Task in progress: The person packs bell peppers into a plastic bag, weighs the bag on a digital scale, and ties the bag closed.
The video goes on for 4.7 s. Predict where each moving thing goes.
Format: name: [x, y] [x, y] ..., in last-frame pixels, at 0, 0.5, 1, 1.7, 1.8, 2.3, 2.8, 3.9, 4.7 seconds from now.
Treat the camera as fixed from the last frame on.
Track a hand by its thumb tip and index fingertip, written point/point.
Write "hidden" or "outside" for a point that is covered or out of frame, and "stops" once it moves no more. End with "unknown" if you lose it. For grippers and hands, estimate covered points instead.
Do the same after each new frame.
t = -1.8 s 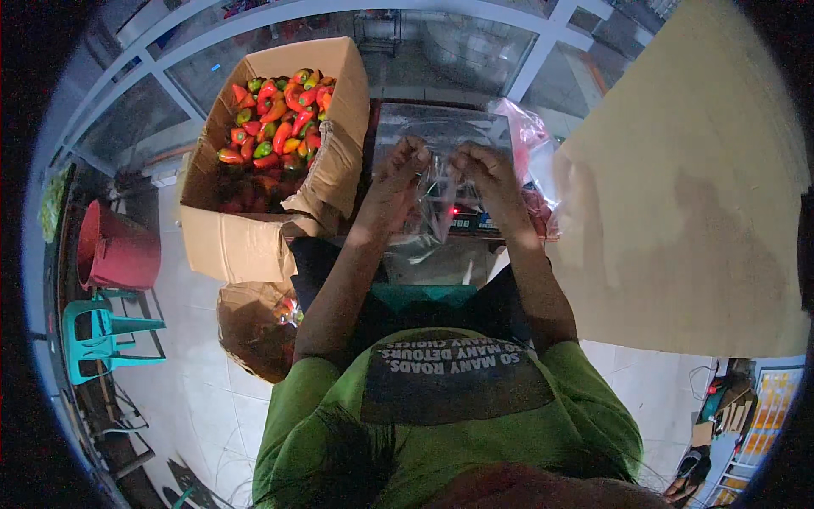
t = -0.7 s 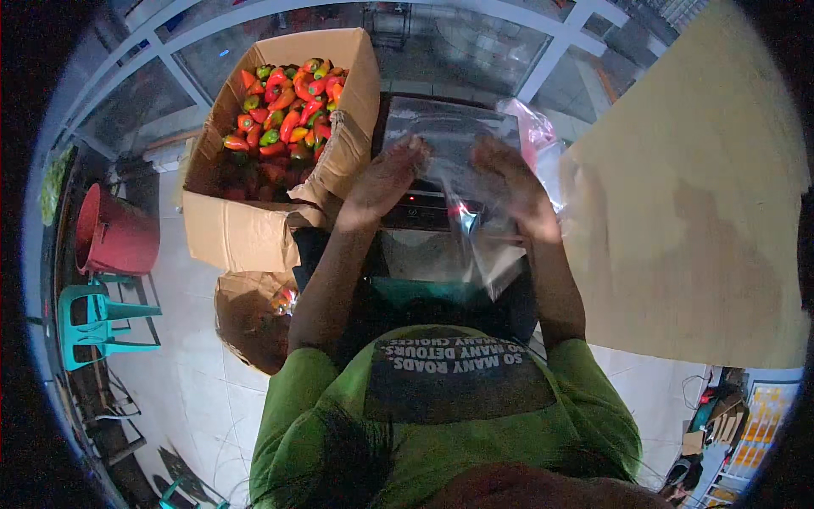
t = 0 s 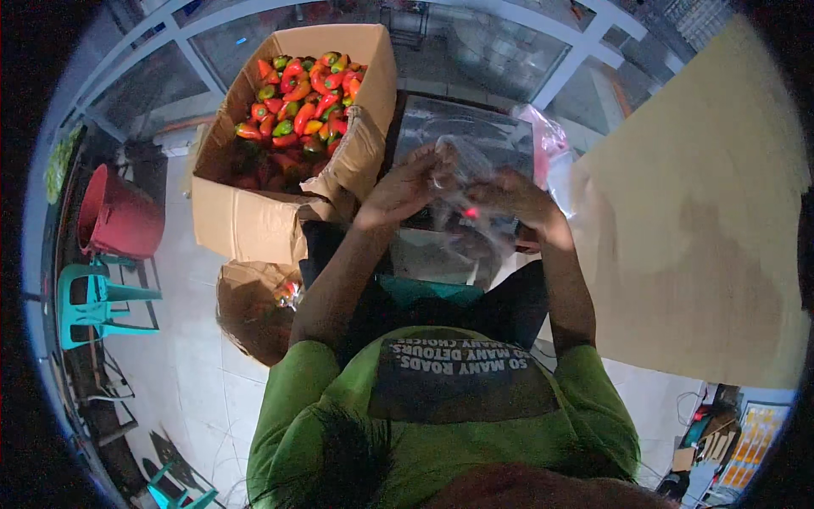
clear plastic bag: [471, 204] [465, 183] [469, 190] [475, 196] [473, 194] [478, 189] [482, 184] [502, 174] [572, 157]
large orange-red pepper: hidden hidden hidden hidden hidden hidden hidden [310, 76] [479, 136]
green and red pepper: hidden hidden hidden hidden hidden hidden hidden [285, 69] [469, 120]
left hand: [438, 146]/[448, 154] [420, 138]/[437, 143] [370, 101]/[379, 91] [319, 89]/[305, 69] [316, 91]/[300, 74] [303, 130]/[298, 118] [317, 131]/[321, 117] [298, 80]/[282, 80] [474, 144]/[456, 127]
right hand: [480, 182]/[468, 170] [481, 193]/[470, 191] [515, 184]/[507, 192] [516, 202]/[504, 196] [507, 198]/[501, 195] [509, 199]/[500, 198] [509, 191]/[502, 193] [532, 187]/[522, 181] [602, 175]/[594, 173]

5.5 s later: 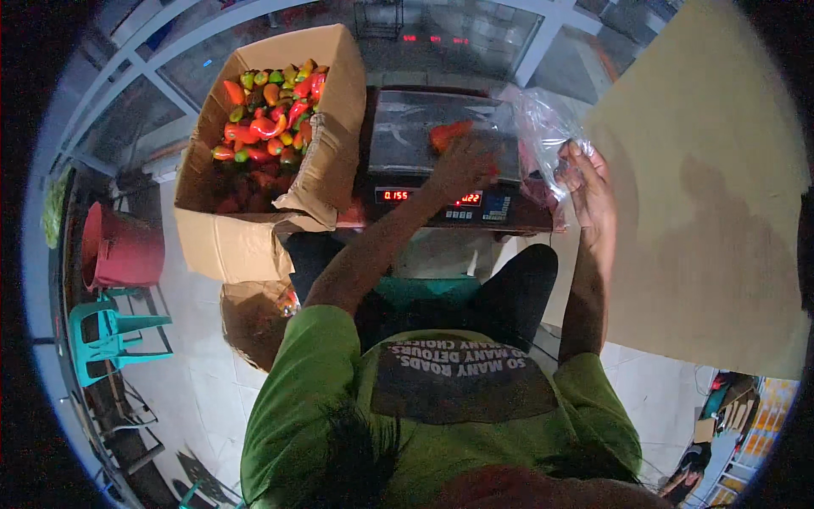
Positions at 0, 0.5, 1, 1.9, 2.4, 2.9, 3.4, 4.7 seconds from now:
clear plastic bag: [549, 137] [544, 129] [522, 126] [496, 118] [538, 123] [556, 129] [553, 129] [553, 122]
slim red pepper: hidden hidden hidden hidden hidden [248, 106] [403, 99] [410, 90]
green and red pepper: [487, 165] [374, 53] hidden hidden hidden hidden hidden hidden
left hand: [492, 174]/[497, 148] [384, 69]/[380, 49] [244, 91]/[236, 88] [273, 94]/[263, 90] [243, 109]/[236, 108] [247, 109]/[235, 111] [413, 107]/[407, 107] [419, 102]/[404, 93]
right hand: [576, 147]/[567, 150] [571, 136]/[563, 141] [548, 132]/[543, 139] [531, 124]/[527, 132] [571, 133]/[561, 139] [590, 146]/[579, 151] [583, 140]/[575, 138] [592, 137]/[580, 134]

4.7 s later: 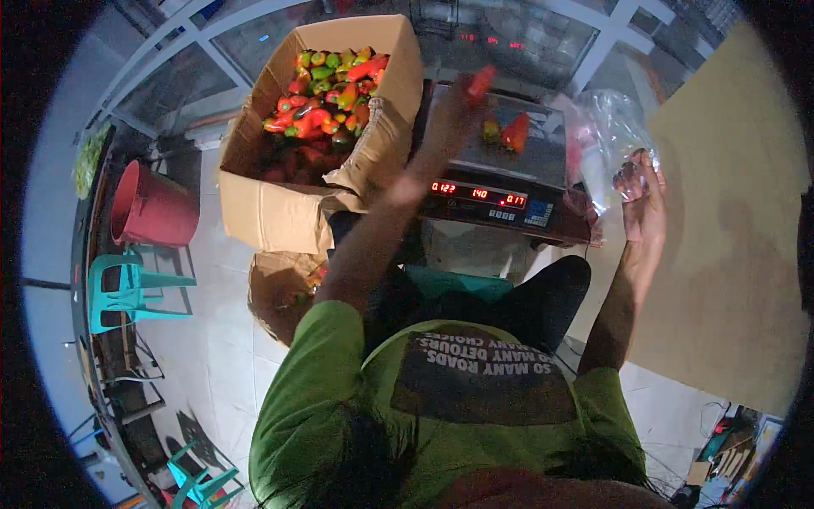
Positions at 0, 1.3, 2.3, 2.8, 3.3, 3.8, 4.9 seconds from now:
clear plastic bag: [613, 137] [663, 136] [661, 136] [633, 127] [484, 173] [456, 161] [474, 166]
large orange-red pepper: [515, 132] [515, 132] [515, 132] [515, 132] [515, 132] [515, 132] [495, 162]
small red pepper: hidden [468, 110] [485, 126] stops
left hand: [487, 98]/[473, 87] [467, 92]/[468, 93] [403, 76]/[404, 73] [340, 106]/[337, 105] [461, 171]/[460, 161] [445, 153]/[443, 134] [479, 147]/[483, 124]
right hand: [647, 158]/[637, 153] [692, 174]/[678, 169] [685, 170]/[672, 165] [671, 160]/[658, 155] [467, 216]/[463, 203] [539, 141]/[533, 118] [492, 185]/[493, 145]

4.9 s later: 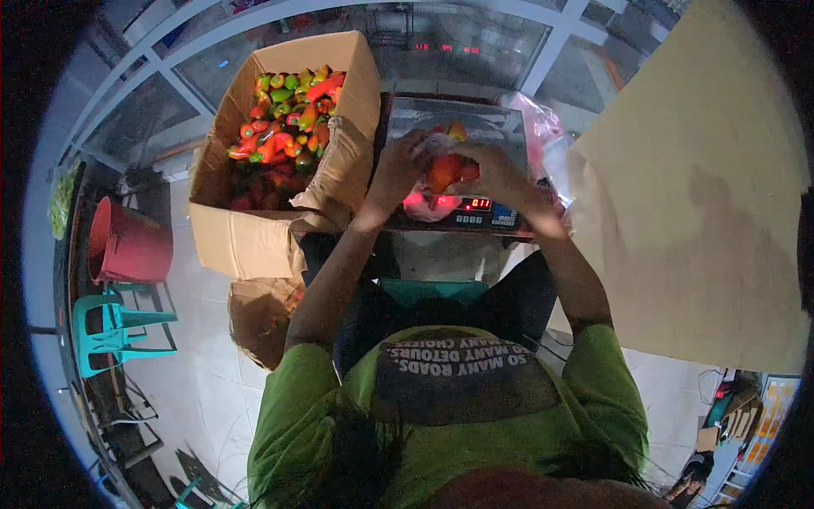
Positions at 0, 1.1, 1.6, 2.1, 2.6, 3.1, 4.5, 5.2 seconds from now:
clear plastic bag: [430, 178] [462, 174] [432, 188] [425, 176] [412, 162] [404, 148] [406, 161] [402, 148]
large orange-red pepper: [450, 171] [465, 165] [422, 193] [405, 192] [386, 188] [394, 164] [381, 196] hidden
green-orange pepper: [457, 131] [457, 131] [457, 131] [457, 131] [461, 120] [424, 128] [389, 194] [366, 178]
small red pepper: [438, 131] [438, 131] [438, 131] [438, 131] [438, 131] [438, 131] [438, 131] [483, 87]
left hand: [432, 159]/[434, 136] [445, 212]/[442, 197] [407, 176]/[411, 183] [383, 170]/[387, 159] [376, 151]/[384, 140] [393, 114]/[405, 96] [372, 132]/[387, 127] [374, 101]/[386, 92]
right hand: [449, 194]/[446, 155] [479, 163]/[470, 165] [462, 187]/[446, 188] [468, 141]/[470, 123] [456, 132]/[462, 115] [434, 136]/[438, 103] [451, 113]/[447, 97] [481, 97]/[470, 85]

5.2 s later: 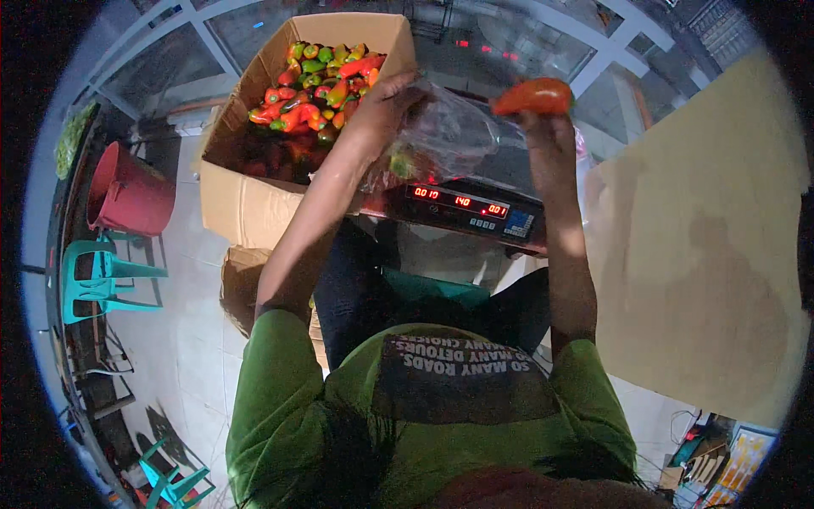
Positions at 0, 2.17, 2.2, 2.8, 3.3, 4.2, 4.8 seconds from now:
clear plastic bag: [439, 140] [442, 143] [442, 146] [493, 152] [514, 180] [514, 148] [507, 156]
large orange-red pepper: hidden hidden hidden [460, 192] [477, 218] [465, 201] [455, 211]
green-orange pepper: [404, 163] [437, 175] [438, 178] [486, 191] [507, 222] [484, 210] [475, 223]
small red pepper: [534, 98] [420, 158] [423, 161] [466, 176] [488, 200] [500, 202] [497, 209]
left hand: [420, 86]/[434, 81] [431, 116]/[445, 97] [428, 114]/[443, 95] [493, 98]/[507, 94] [547, 118]/[559, 112] [518, 129]/[524, 144] [505, 138]/[502, 163]
right hand: [529, 107]/[519, 92] [430, 154]/[439, 143] [434, 156]/[442, 146] [520, 76]/[529, 83] [524, 169]/[529, 129] [577, 73]/[569, 65] [590, 74]/[582, 69]

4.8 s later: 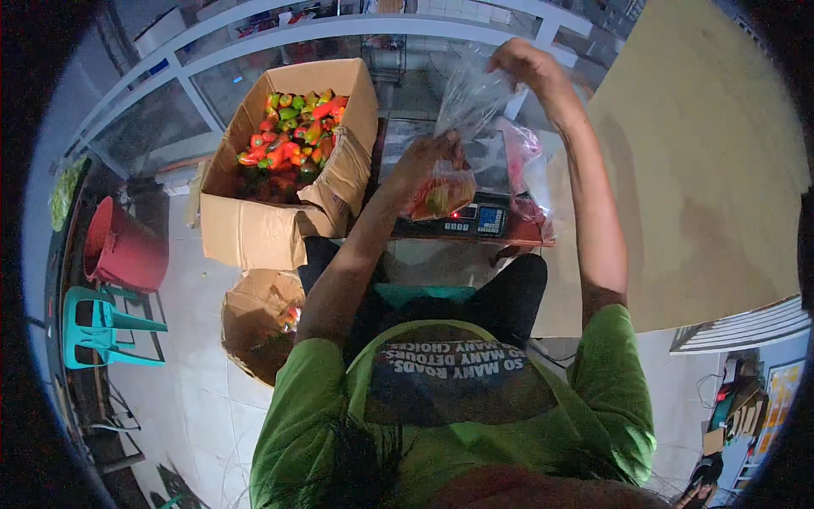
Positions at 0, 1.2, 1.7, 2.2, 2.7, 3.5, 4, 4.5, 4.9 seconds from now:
clear plastic bag: [455, 146] [432, 147] [476, 138] [444, 163] [453, 157] [451, 150] [421, 158] [432, 162] [491, 129]
large orange-red pepper: [424, 201] [400, 198] hidden hidden hidden hidden hidden [371, 200] [474, 152]
green-orange pepper: [439, 199] [415, 194] [436, 180] [435, 187] [434, 194] [414, 187] [401, 174] [409, 181] [503, 111]
small red pepper: [458, 191] [431, 186] [440, 189] [449, 192] [457, 194] hidden hidden hidden [509, 145]
left hand: [451, 134]/[455, 158] [426, 138]/[431, 147] [456, 130]/[460, 115] [440, 170]/[445, 151] [450, 170]/[452, 166] [419, 160]/[419, 161] [398, 152]/[402, 148] [421, 158]/[419, 147] [497, 90]/[479, 78]
right hand: [502, 62]/[496, 62] [459, 123]/[445, 83] [439, 160]/[437, 142] [426, 140]/[424, 109] [432, 147]/[424, 147] [572, 50]/[571, 42] [467, 155]/[470, 152] [550, 130]/[552, 131] [443, 146]/[452, 120]

